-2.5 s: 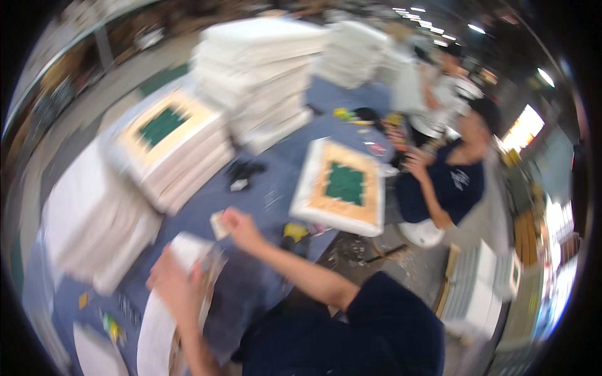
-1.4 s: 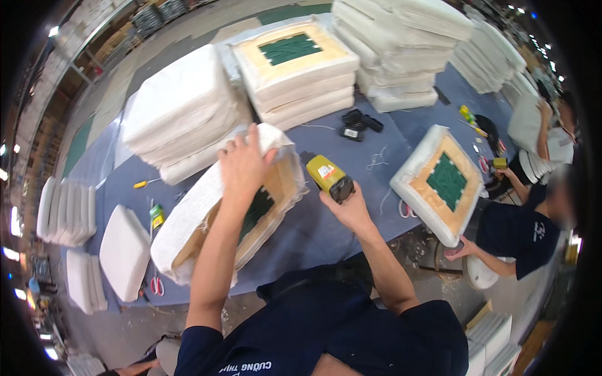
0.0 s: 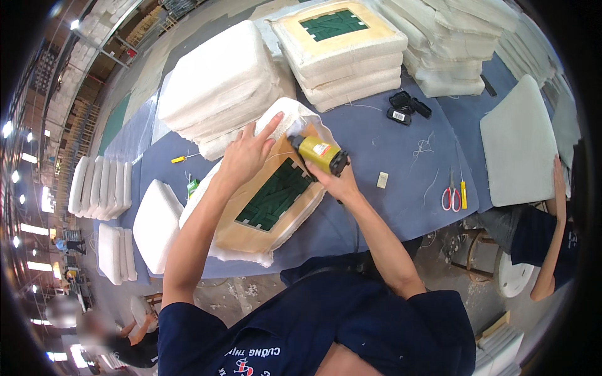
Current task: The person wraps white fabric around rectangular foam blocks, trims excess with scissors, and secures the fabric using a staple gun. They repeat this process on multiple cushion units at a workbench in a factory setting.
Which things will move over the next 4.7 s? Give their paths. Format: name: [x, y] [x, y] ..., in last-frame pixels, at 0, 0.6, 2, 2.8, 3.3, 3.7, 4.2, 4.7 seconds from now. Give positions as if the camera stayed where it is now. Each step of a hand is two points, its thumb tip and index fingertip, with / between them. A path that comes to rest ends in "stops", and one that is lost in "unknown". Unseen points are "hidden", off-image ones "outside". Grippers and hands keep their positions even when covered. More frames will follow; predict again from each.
white fabric-covered cushion with wooden base: [256, 186] [261, 186] [329, 154] [326, 150] [332, 152] [324, 149] [325, 154] [325, 154]
yellow and black pneumatic staple gun: [319, 152] [318, 151] [357, 181] [380, 139] [360, 148] [336, 168] [361, 147] [336, 162]
left hand: [272, 142]/[280, 116] [277, 146]/[285, 117] [339, 98]/[349, 91] [333, 117]/[349, 91] [329, 128]/[351, 93] [311, 115]/[318, 94] [314, 130]/[330, 102] [312, 141]/[331, 104]
right hand: [306, 167]/[308, 155] [304, 161]/[306, 150] [340, 189]/[351, 172] [358, 144]/[361, 138] [341, 159]/[350, 145] [318, 181]/[332, 163] [340, 154]/[343, 147] [319, 176]/[333, 157]

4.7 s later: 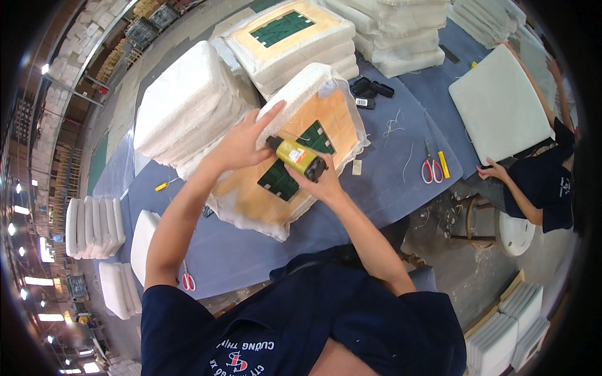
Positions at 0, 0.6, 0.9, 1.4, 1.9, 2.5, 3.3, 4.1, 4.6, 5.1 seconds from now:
white fabric-covered cushion with wooden base: [285, 152] [278, 151] [278, 151] [280, 150] [278, 150] [271, 154] [276, 152] stops
yellow and black pneumatic staple gun: [298, 158] [289, 171] [294, 148] [291, 148] [288, 157] [277, 191] [266, 179] [267, 200] [264, 197] [252, 212]
left hand: [270, 142]/[280, 103] [246, 149]/[248, 123] [248, 152]/[251, 123] [252, 152]/[252, 121] [251, 157]/[253, 123] [222, 152]/[231, 132] [236, 177]/[235, 139] [212, 181]/[214, 159] [227, 196]/[223, 163] [227, 208]/[215, 158]
right hand: [288, 176]/[298, 154] [281, 188]/[289, 171] [284, 162]/[286, 152] [281, 161]/[283, 152] [278, 176]/[282, 158] [274, 206]/[280, 182] [264, 191]/[269, 171] [265, 215]/[267, 195] [261, 212]/[262, 196] [258, 231]/[254, 206]

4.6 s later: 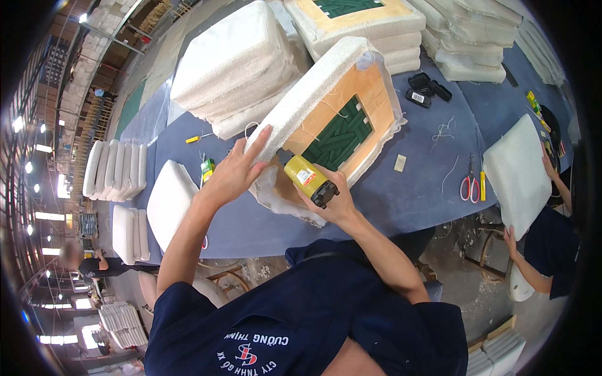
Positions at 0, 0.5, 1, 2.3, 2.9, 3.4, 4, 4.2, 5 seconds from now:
white fabric-covered cushion with wooden base: [324, 129] [327, 127] [326, 133] [357, 116] [365, 140] [367, 143] [369, 137] [366, 124] [360, 116]
yellow and black pneumatic staple gun: [307, 177] [290, 189] [333, 195] [459, 177] stops
left hand: [264, 165]/[267, 129] [261, 177]/[259, 123] [275, 199]/[245, 137] [295, 141]/[277, 93] [393, 154]/[418, 100] [417, 147]/[424, 101] [412, 138]/[438, 118] [412, 133]/[438, 104] [433, 117]/[430, 72]
right hand: [298, 190]/[303, 173] [289, 208]/[290, 181] [329, 209]/[333, 180] [389, 173]/[390, 152] [451, 154]/[432, 146] [448, 151]/[426, 148] [436, 143]/[426, 137] [433, 129]/[420, 131] [404, 153]/[403, 156]

